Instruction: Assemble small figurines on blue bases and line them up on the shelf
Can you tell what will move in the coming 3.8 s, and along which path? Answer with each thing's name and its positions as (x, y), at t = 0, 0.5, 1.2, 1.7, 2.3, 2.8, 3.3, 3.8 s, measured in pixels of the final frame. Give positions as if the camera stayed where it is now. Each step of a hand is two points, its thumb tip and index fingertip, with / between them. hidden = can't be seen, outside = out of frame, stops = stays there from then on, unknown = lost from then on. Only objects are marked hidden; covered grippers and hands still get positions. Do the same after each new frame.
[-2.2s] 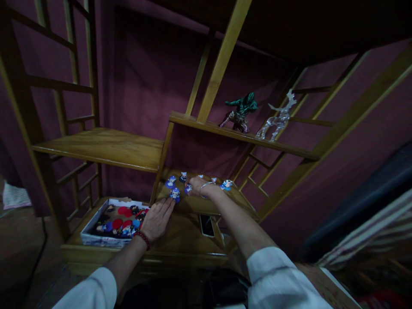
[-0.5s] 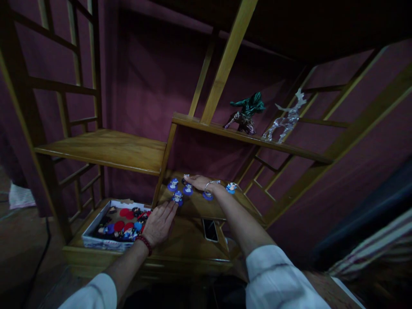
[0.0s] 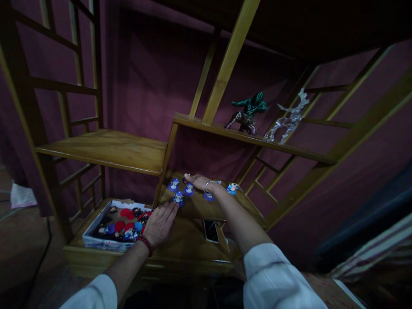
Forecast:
right hand: (184, 174)/(185, 184) (187, 186)/(187, 182) (189, 196)/(184, 182) (188, 194)/(183, 181) (193, 183)/(190, 174) (213, 197)/(209, 185) (208, 201)/(204, 187) (203, 199)/(201, 187)

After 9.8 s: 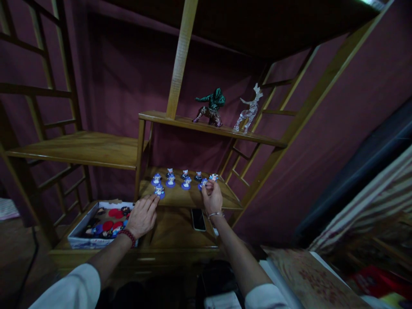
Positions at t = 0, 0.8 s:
right hand: (204, 186)/(208, 181) (184, 187)/(191, 176)

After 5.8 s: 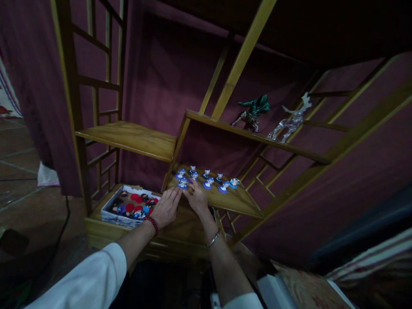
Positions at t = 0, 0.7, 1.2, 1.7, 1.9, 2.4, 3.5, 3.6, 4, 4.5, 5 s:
right hand: (184, 190)/(188, 178) (188, 185)/(184, 179) (185, 180)/(182, 179) (187, 185)/(183, 181) (187, 185)/(183, 183) (188, 185)/(183, 184) (190, 184)/(184, 179) (195, 184)/(189, 180) (199, 188)/(192, 184) (198, 188)/(192, 184) (186, 187)/(184, 178)

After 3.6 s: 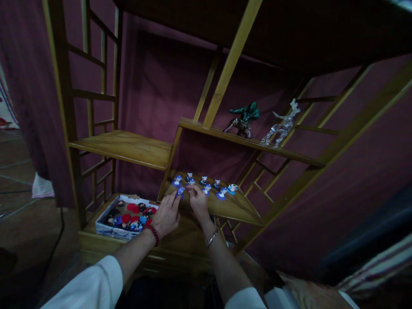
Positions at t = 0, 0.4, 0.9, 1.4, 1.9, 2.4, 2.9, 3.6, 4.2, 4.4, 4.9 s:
small purple-white figurine on blue base: (180, 191) (181, 190) (181, 191) (181, 192) (180, 194) (180, 195) (165, 207) (138, 224) (135, 230) stops
left hand: (176, 211)/(183, 196) (175, 211)/(183, 196) (175, 211)/(183, 195) (175, 213)/(183, 196) (171, 214)/(182, 197) (175, 206)/(183, 198) (161, 217)/(159, 202) (131, 238)/(132, 216) (124, 243)/(131, 219) stops
right hand: (192, 192)/(186, 188) (195, 195)/(189, 192) (195, 196)/(189, 192) (182, 196)/(180, 186) (182, 194)/(181, 188) (182, 195)/(182, 190) (168, 204)/(169, 199) (144, 218)/(147, 211) (141, 222)/(147, 213) (145, 221)/(150, 213) (143, 226)/(147, 207)

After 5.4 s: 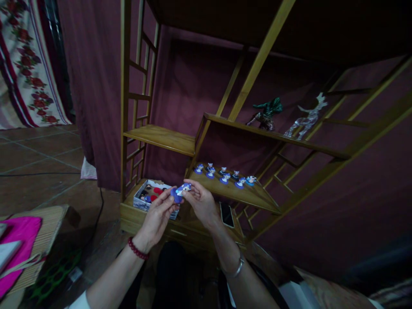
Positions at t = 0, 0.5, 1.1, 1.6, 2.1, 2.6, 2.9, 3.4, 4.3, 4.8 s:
small purple-white figurine on blue base: (180, 192) (180, 192) (175, 194) (164, 203) (161, 201) (163, 197) (161, 200) (159, 199) (161, 203) (169, 212)
left hand: (175, 197)/(177, 188) (175, 196)/(177, 191) (171, 197)/(172, 192) (160, 205)/(163, 204) (160, 203)/(162, 202) (160, 198)/(162, 197) (158, 204)/(160, 202) (157, 202)/(159, 199) (159, 204)/(161, 203) (166, 213)/(168, 213)
right hand: (183, 192)/(184, 181) (182, 194)/(181, 184) (177, 196)/(176, 188) (167, 205)/(165, 198) (164, 204)/(163, 197) (165, 198)/(164, 193) (163, 201)/(160, 196) (161, 199)/(160, 194) (163, 203)/(161, 198) (171, 214)/(170, 207)

